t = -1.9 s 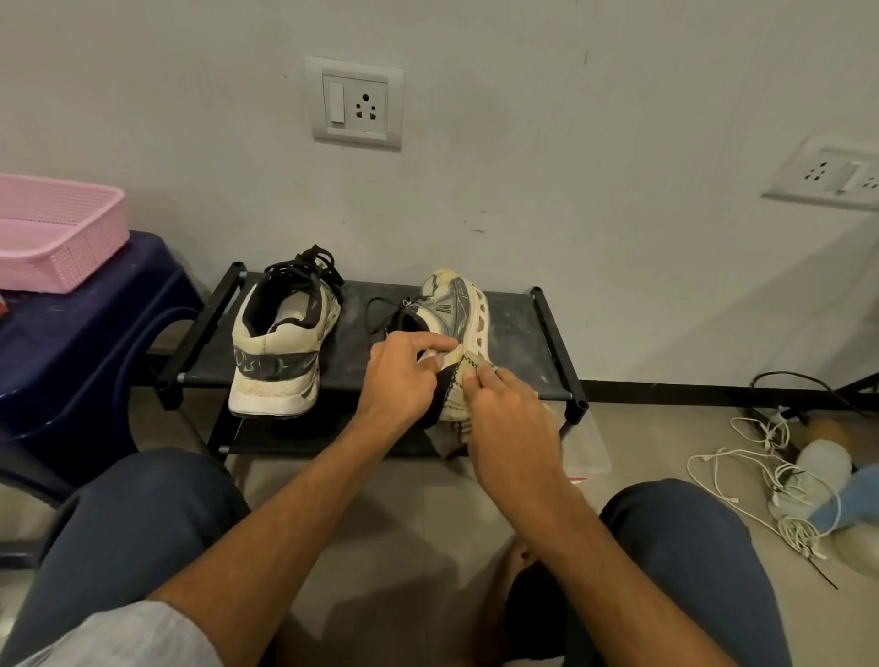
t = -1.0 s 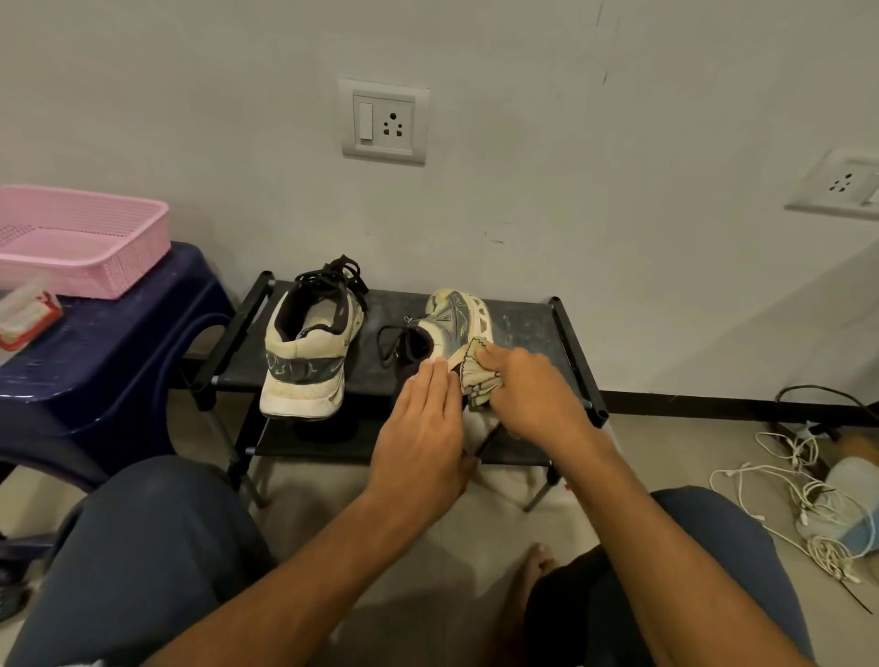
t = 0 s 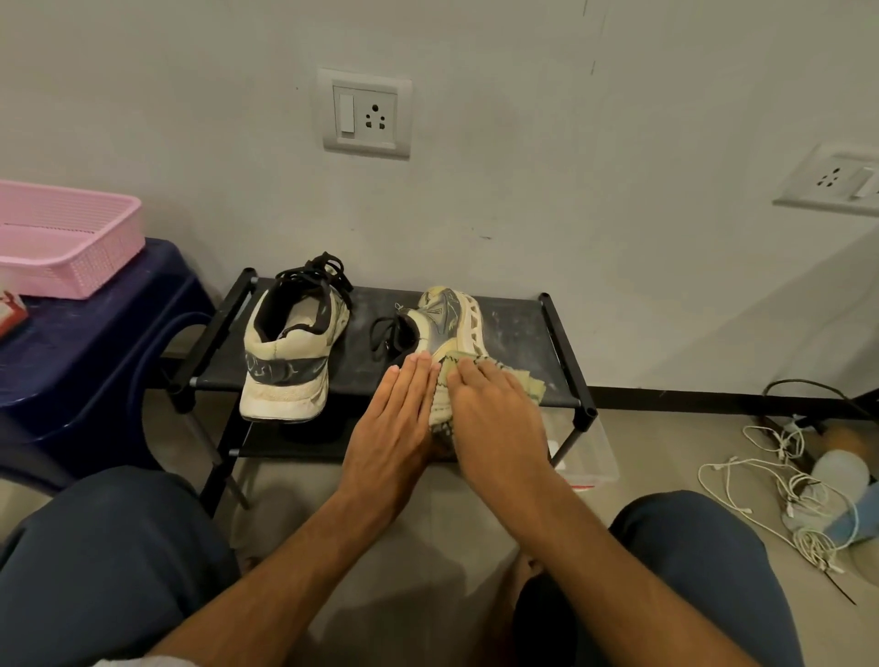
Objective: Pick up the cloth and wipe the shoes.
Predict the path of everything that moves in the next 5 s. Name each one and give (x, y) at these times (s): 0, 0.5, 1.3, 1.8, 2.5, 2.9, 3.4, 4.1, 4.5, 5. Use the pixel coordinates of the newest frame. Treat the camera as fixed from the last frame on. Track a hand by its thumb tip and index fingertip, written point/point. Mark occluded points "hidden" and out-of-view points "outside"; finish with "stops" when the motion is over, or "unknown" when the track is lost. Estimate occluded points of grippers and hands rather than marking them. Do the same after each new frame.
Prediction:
white and grey sneaker with black laces: (442, 352) (426, 360) (414, 360) (410, 363) (414, 362) (419, 362) (424, 359) (430, 355) (433, 353) (424, 355)
pale checked cloth: (478, 389) (470, 342) (434, 347) (426, 336) (427, 345) (416, 356) (407, 351) (441, 364) (453, 352) (442, 354)
left hand: (445, 437)/(425, 367) (462, 472)/(430, 381) (456, 470)/(428, 385) (455, 469)/(431, 386) (459, 468)/(442, 387) (453, 462)/(455, 398) (459, 461)/(450, 401) (456, 457)/(456, 391) (456, 454)/(460, 392) (454, 455)/(449, 391)
right hand: (446, 422)/(448, 364) (483, 330)/(466, 349) (444, 345)/(439, 338) (427, 334)/(423, 337) (426, 349)/(412, 334) (419, 354)/(410, 351) (416, 348)/(410, 344) (452, 364)/(428, 348) (468, 360)/(440, 335) (458, 358)/(430, 332)

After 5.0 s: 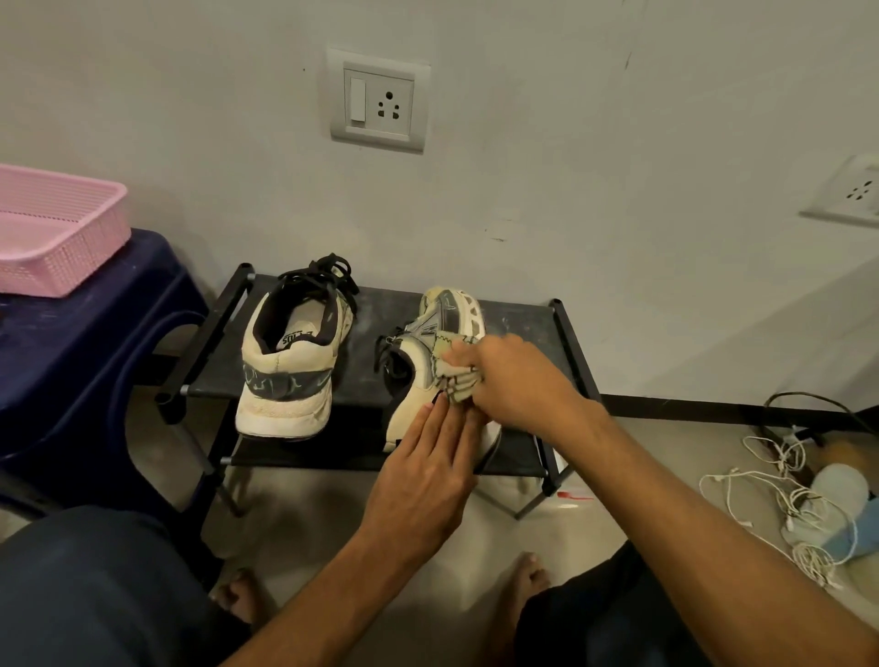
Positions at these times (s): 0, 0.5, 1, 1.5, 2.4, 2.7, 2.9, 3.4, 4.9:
white and grey sneaker with black laces: (437, 369) (436, 369) (440, 372) (447, 372) (451, 368) (456, 371) (462, 372) (469, 370) (448, 372)
pale checked cloth: (456, 369) (460, 372) (472, 366) (530, 335) (531, 382) (470, 371) (473, 345) stops
left hand: (466, 478)/(464, 410) (467, 476)/(461, 409) (473, 475)/(458, 405) (474, 476)/(469, 404) (459, 493)/(484, 388) (465, 494)/(504, 430) (474, 472)/(512, 408) (477, 492)/(523, 427) (462, 496)/(502, 401)
right hand: (474, 374)/(443, 344) (470, 376)/(443, 352) (485, 376)/(455, 348) (549, 338)/(512, 339) (548, 383)/(513, 364) (493, 381)/(445, 348) (490, 347)/(447, 318) (487, 374)/(450, 352) (493, 351)/(464, 322)

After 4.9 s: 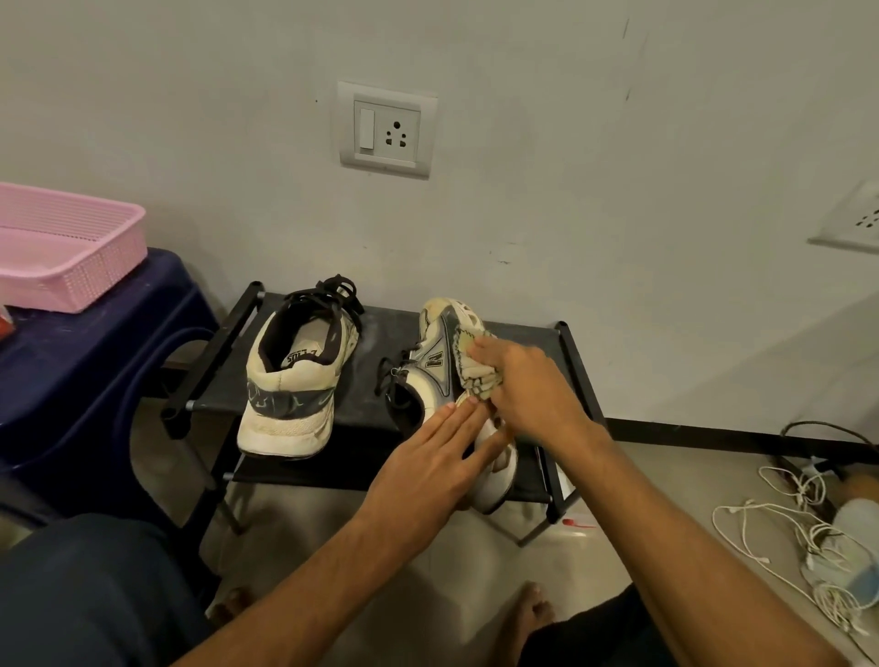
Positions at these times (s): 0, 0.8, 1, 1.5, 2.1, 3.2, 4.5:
white and grey sneaker with black laces: (448, 393) (443, 394) (447, 391) (446, 390) (465, 391) (485, 396) (457, 383)
pale checked cloth: (477, 366) (468, 364) (456, 335) (448, 326) (491, 370) (543, 385) (498, 354)
left hand: (460, 520)/(501, 425) (460, 512)/(484, 420) (464, 508)/(493, 407) (462, 503)/(495, 406) (454, 371)/(474, 355) (474, 374)/(487, 320) (437, 372)/(475, 352)
right hand: (493, 374)/(465, 344) (481, 372)/(463, 352) (470, 339)/(459, 328) (467, 332)/(456, 316) (510, 380)/(474, 358) (558, 387)/(518, 362) (503, 382)/(498, 326)

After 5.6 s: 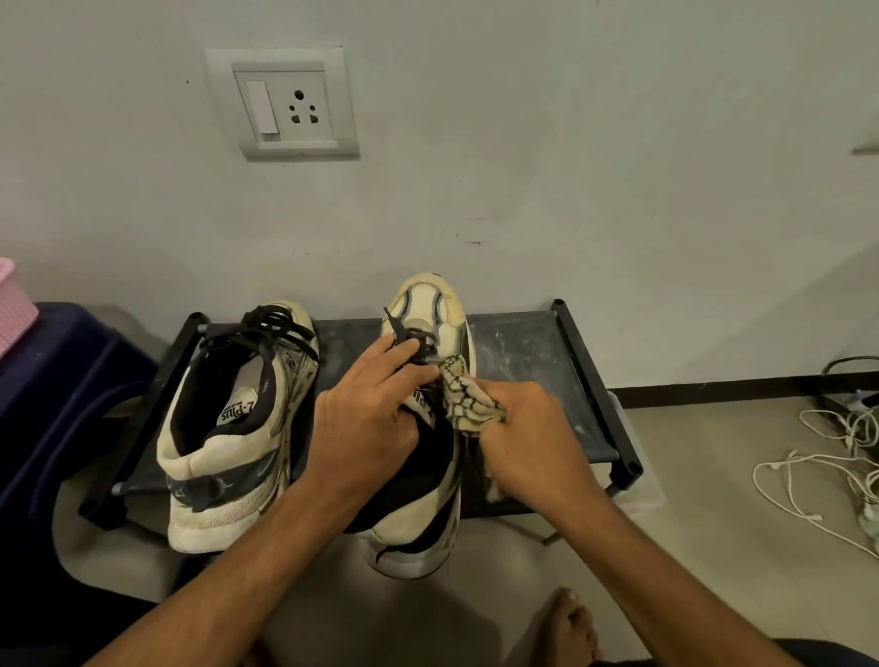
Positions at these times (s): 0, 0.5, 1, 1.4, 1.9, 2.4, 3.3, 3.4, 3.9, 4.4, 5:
white and grey sneaker with black laces: (423, 426) (421, 428) (411, 441) (415, 447) (414, 456) (414, 471) (425, 464) (427, 466) (423, 472) stops
pale checked cloth: (470, 402) (465, 386) (447, 408) (457, 408) (468, 337) (463, 360) (481, 331) (487, 319) (452, 356) (454, 344) (465, 359)
left hand: (390, 401)/(427, 371) (387, 395)/(424, 367) (355, 398)/(391, 353) (350, 418)/(418, 363) (379, 408)/(426, 389) (369, 407)/(423, 385) (432, 432)/(459, 425) (446, 445)/(465, 439) (428, 420)/(450, 424) (443, 430)/(455, 436) (445, 426)/(460, 434)
right hand: (478, 409)/(439, 409) (470, 396)/(442, 373) (466, 419)/(431, 373) (483, 424)/(435, 382) (479, 346)/(456, 303) (478, 374)/(447, 331) (500, 344)/(469, 296) (504, 337)/(476, 287) (474, 377)/(438, 323) (486, 365)/(442, 305) (494, 385)/(458, 320)

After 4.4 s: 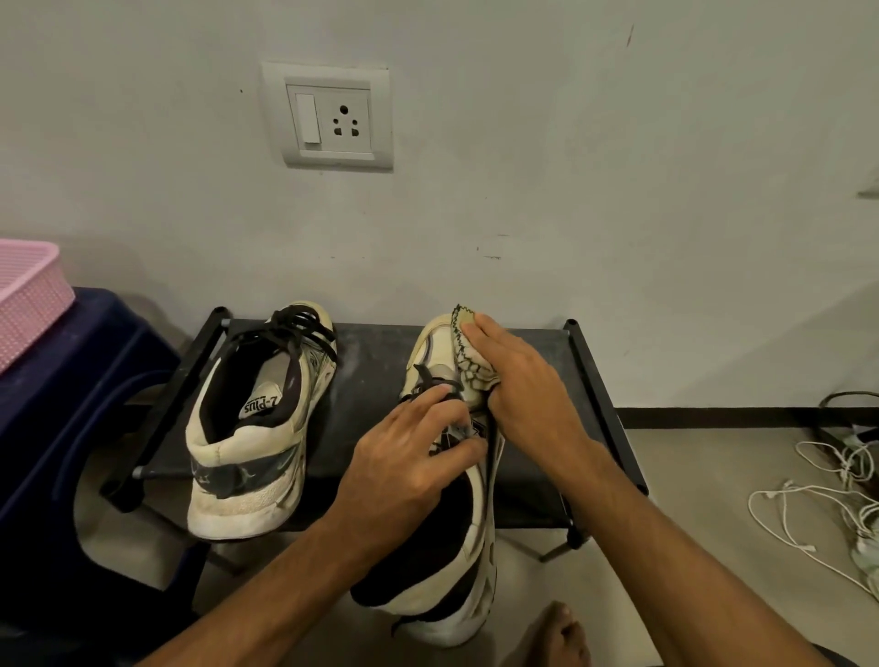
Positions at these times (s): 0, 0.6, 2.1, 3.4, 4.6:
white and grey sneaker with black laces: (439, 474) (445, 477) (429, 472) (448, 475) (457, 475)
pale checked cloth: (472, 352) (482, 367) (454, 393) (481, 360) (495, 325)
left hand: (463, 432)/(472, 440) (467, 428)/(477, 438) (399, 408)/(432, 397) (475, 446)/(485, 445) (482, 475)/(506, 453)
right hand: (503, 374)/(464, 314) (509, 393)/(477, 329) (471, 410)/(437, 365) (505, 375)/(471, 327) (523, 347)/(487, 294)

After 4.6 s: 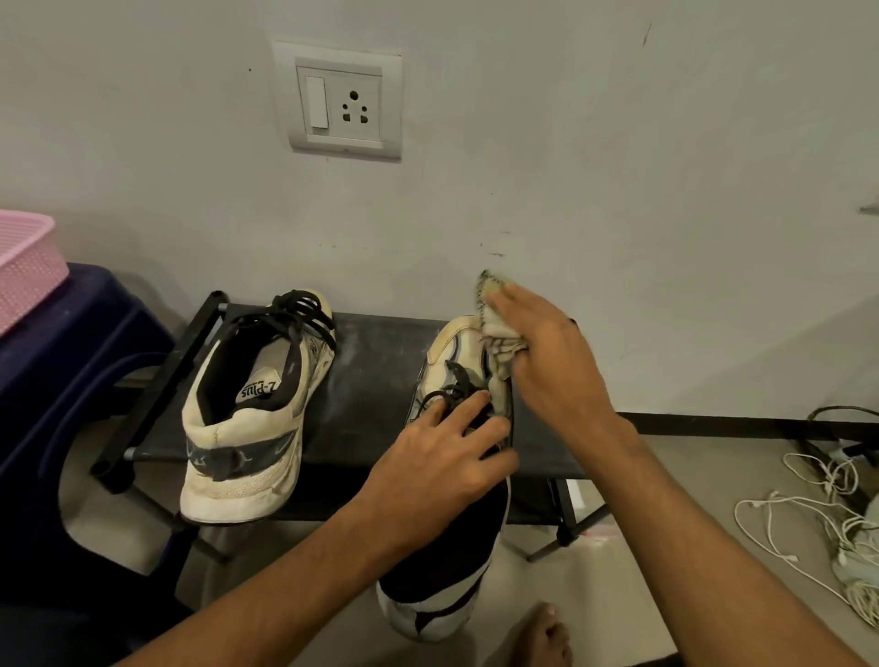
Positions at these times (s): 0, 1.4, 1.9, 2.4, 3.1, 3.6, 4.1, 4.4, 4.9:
white and grey sneaker with black laces: (453, 470) (447, 479) (451, 479) (445, 476) (426, 450) (433, 455) (440, 446) (437, 445) (424, 453)
pale checked cloth: (497, 322) (543, 430) (526, 372) (503, 391) (526, 335) (508, 344) (562, 355) (547, 367) (503, 319)
left hand: (478, 471)/(503, 451) (472, 454)/(492, 438) (442, 476)/(474, 409) (413, 403)/(432, 363) (462, 466)/(471, 406) (458, 444)/(473, 405) (450, 441)/(468, 411) (453, 486)/(468, 398) (452, 468)/(481, 420)
right hand: (524, 346)/(491, 291) (545, 402)/(526, 431) (537, 372)/(498, 348) (520, 396)/(476, 368) (544, 354)/(513, 307) (527, 364)/(493, 324) (584, 363)/(550, 328) (559, 359)/(524, 317) (524, 351)/(501, 296)

